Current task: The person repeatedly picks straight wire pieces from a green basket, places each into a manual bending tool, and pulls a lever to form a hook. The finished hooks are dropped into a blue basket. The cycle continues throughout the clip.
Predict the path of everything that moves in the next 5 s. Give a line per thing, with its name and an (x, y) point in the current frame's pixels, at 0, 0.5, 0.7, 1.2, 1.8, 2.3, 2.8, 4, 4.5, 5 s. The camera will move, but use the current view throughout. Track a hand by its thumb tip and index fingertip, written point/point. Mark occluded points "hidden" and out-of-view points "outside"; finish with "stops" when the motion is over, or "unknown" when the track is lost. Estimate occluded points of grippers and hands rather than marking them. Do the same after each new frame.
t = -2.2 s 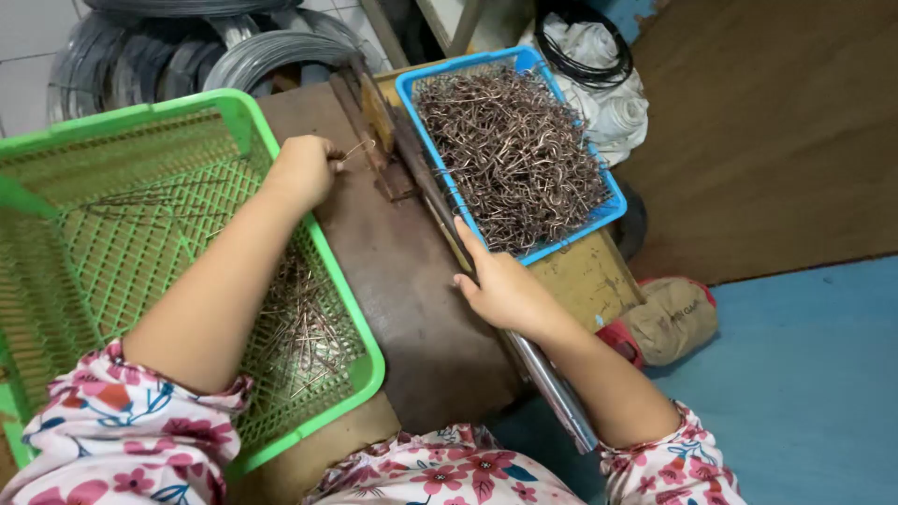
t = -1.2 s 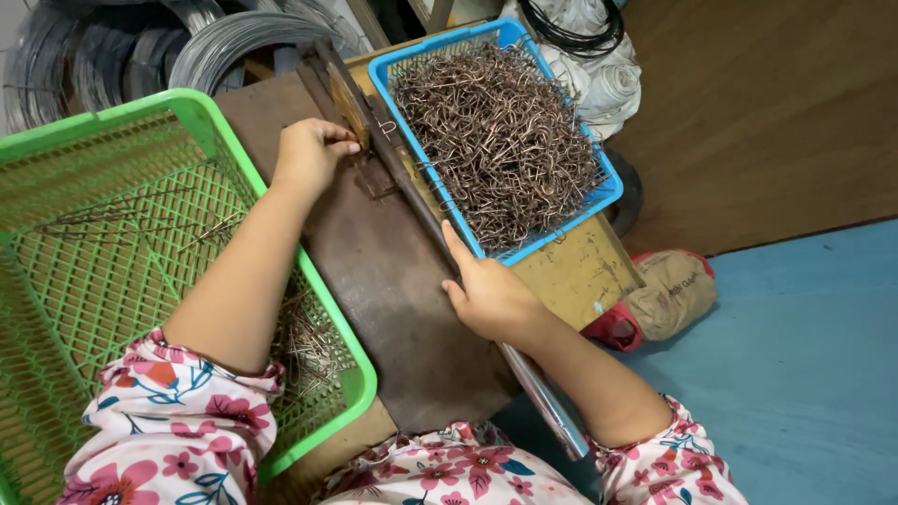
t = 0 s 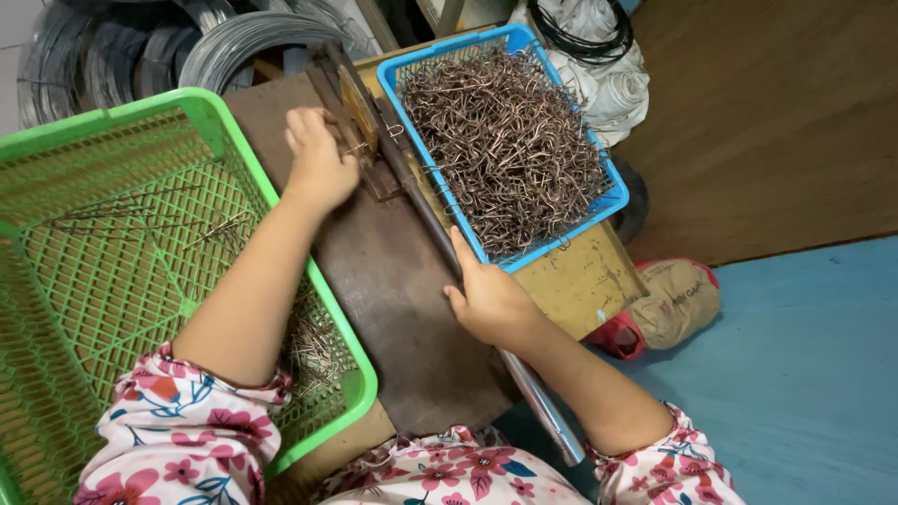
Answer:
left hand: (347, 158)/(331, 124) (503, 194)/(492, 157) (504, 193)/(490, 157) (502, 197)/(494, 150) (499, 199)/(494, 148) (502, 199)/(490, 150) (357, 163)/(331, 114) (414, 157)/(379, 178) (346, 133)/(315, 96) (296, 296)/(224, 257)
right hand: (449, 292)/(457, 232) (450, 289)/(458, 259) (447, 301)/(455, 248) (451, 284)/(458, 251) (451, 280)/(457, 251) (452, 281)/(458, 251) (451, 283)/(442, 227) (445, 291)/(444, 231) (448, 295)/(444, 236) (447, 300)/(447, 240)

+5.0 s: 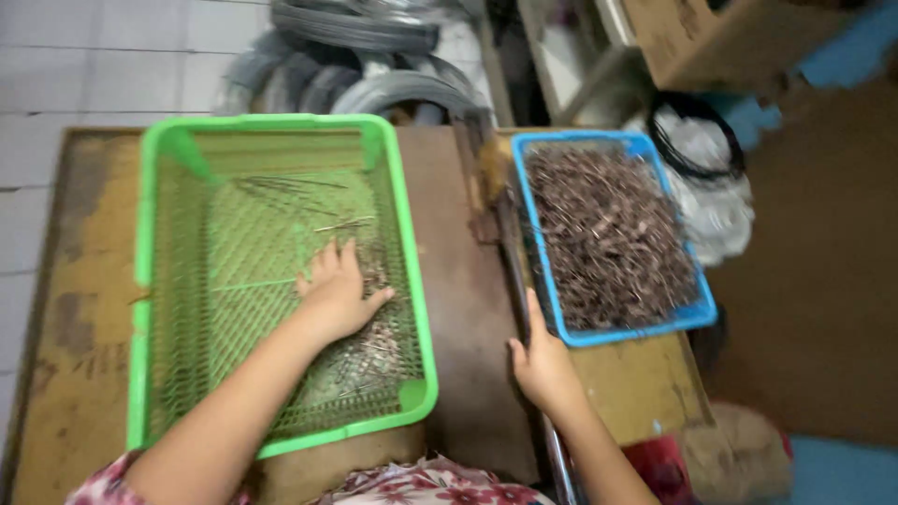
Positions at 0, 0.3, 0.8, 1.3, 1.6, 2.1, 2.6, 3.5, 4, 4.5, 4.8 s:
long metal bending lever: (522, 297) (522, 282) (516, 286) (515, 289) (516, 289) (513, 287) (524, 303) (540, 306) (539, 302) stops
copper wire piece: hidden hidden (371, 258) (370, 256) (370, 246) (379, 259) (456, 207) (474, 194) (498, 190) (504, 186) (505, 185)
left hand: (389, 294)/(345, 241) (387, 271)/(350, 232) (379, 274)/(373, 250) (382, 261)/(385, 253) (386, 253)/(384, 241) (387, 254)/(389, 251) (455, 246)/(449, 229) (446, 205)/(450, 197) (475, 203)/(479, 192) stops

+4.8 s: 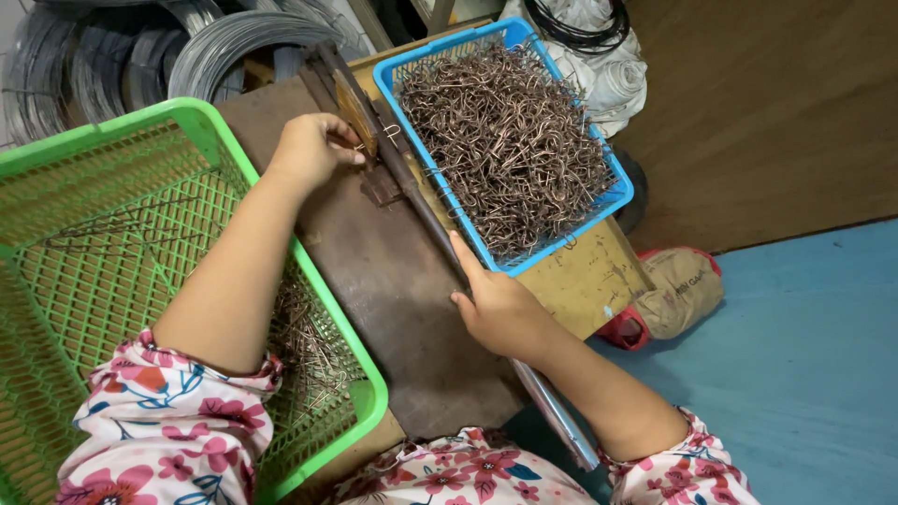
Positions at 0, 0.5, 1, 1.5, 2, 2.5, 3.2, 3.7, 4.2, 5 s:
copper wire piece: (373, 139) (379, 160) (379, 160) (379, 160) (379, 160) (368, 157) (358, 154) (357, 160) (370, 214) hidden
left hand: (363, 165)/(358, 146) (504, 201)/(487, 161) (516, 204)/(490, 165) (515, 203)/(491, 152) (517, 204)/(488, 143) (419, 166)/(381, 125) (341, 141)/(342, 142) (346, 163)/(344, 156) (362, 213)/(359, 217) (442, 204)/(399, 107)
right hand: (460, 301)/(457, 238) (455, 292)/(465, 263) (455, 290)/(469, 270) (458, 285)/(465, 266) (461, 284)/(470, 269) (462, 288)/(464, 254) (453, 294)/(443, 232) (456, 298)/(442, 232) (456, 305)/(444, 238) (451, 304)/(448, 242)

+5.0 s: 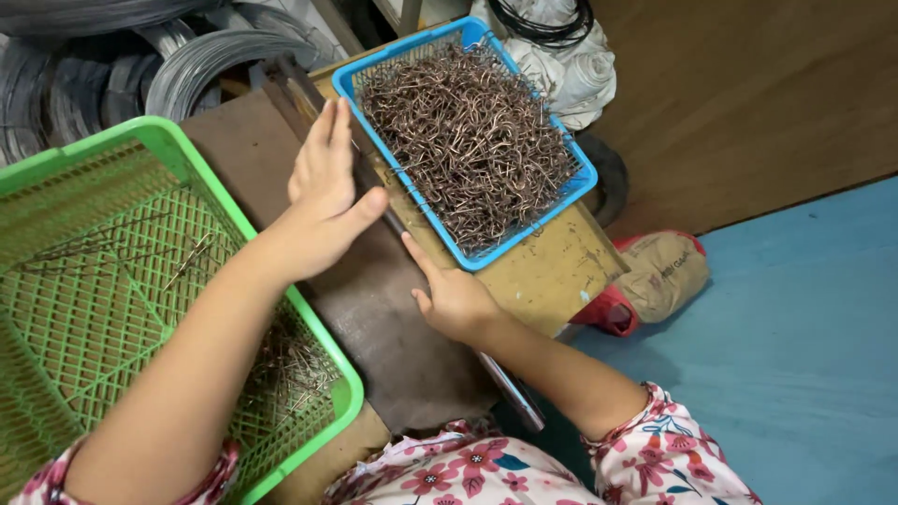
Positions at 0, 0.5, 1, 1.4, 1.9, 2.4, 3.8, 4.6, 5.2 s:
long metal bending lever: (404, 241) (404, 258) (395, 241) (397, 242) (399, 240) (397, 245) (420, 255) (430, 247) (435, 246)
copper wire piece: hidden hidden hidden hidden (233, 328) (221, 320) (293, 192) (323, 164) (326, 160)
left hand: (386, 192)/(343, 101) (311, 288)/(252, 222) (285, 318)/(235, 290) (286, 334)/(261, 301) (256, 330)/(260, 318) (255, 321)/(252, 302) (276, 211)/(276, 195) (311, 176)/(312, 168) (319, 175)/(319, 164)
right hand: (419, 295)/(413, 234) (416, 301)/(411, 242) (412, 298)/(403, 236) (415, 296)/(407, 237) (414, 291)/(406, 232) (413, 297)/(405, 236) (426, 294)/(417, 230) (438, 288)/(430, 224) (438, 285)/(433, 221)

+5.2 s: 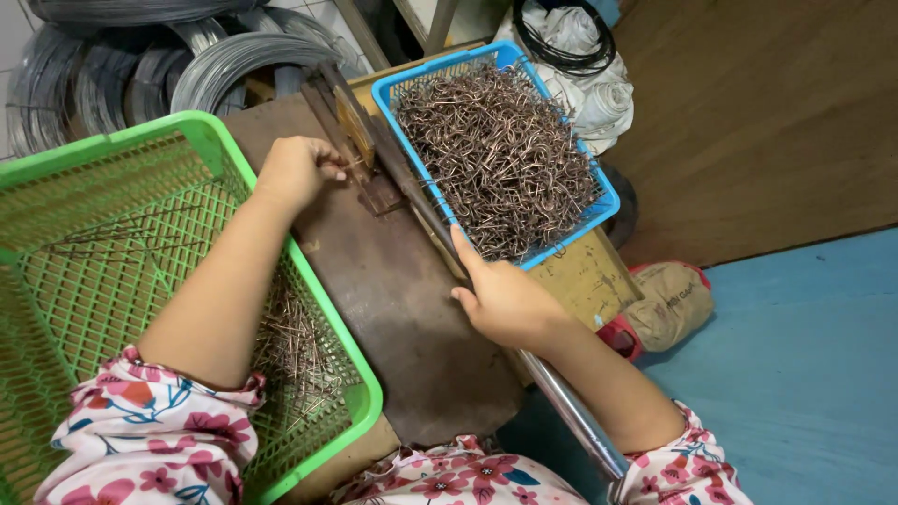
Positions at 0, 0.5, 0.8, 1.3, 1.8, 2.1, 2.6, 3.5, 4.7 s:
long metal bending lever: (459, 258) (446, 260) (441, 260) (447, 265) (450, 263) (451, 260) (448, 258) (446, 265) (441, 252)
left hand: (342, 180)/(343, 169) (350, 169)/(349, 160) (348, 168)/(349, 159) (445, 203)/(434, 170) (500, 219)/(482, 168) (500, 214)/(481, 157) (497, 215)/(477, 148) (496, 225)/(487, 160) (387, 195)/(353, 154)
right hand: (460, 297)/(457, 232) (451, 302)/(449, 240) (451, 303)/(446, 242) (447, 301)/(453, 249) (447, 293)/(461, 273) (452, 298)/(459, 257) (452, 285)/(461, 268) (450, 287)/(460, 279) (451, 291)/(445, 242)

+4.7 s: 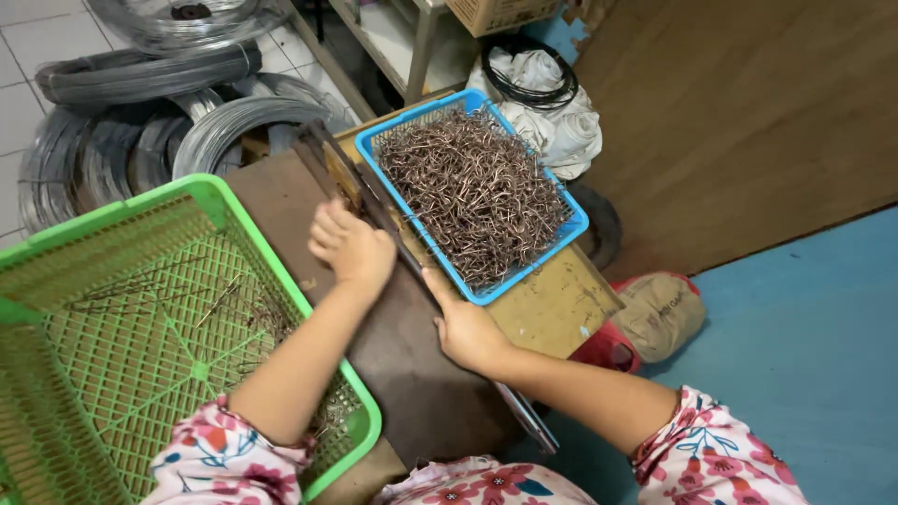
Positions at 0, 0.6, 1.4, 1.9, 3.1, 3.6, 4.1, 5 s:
long metal bending lever: (428, 285) (426, 285) (425, 288) (418, 289) (421, 278) (423, 278) (417, 278) (452, 290)
copper wire piece: hidden hidden hidden hidden (298, 347) (259, 325) (265, 335) (336, 212)
left hand: (374, 233)/(340, 197) (324, 194)/(332, 199) (406, 229)/(396, 248) (357, 323)/(329, 272) (290, 356)/(292, 349) (246, 312)/(256, 306) (276, 352)/(279, 340) (314, 226)/(317, 222)

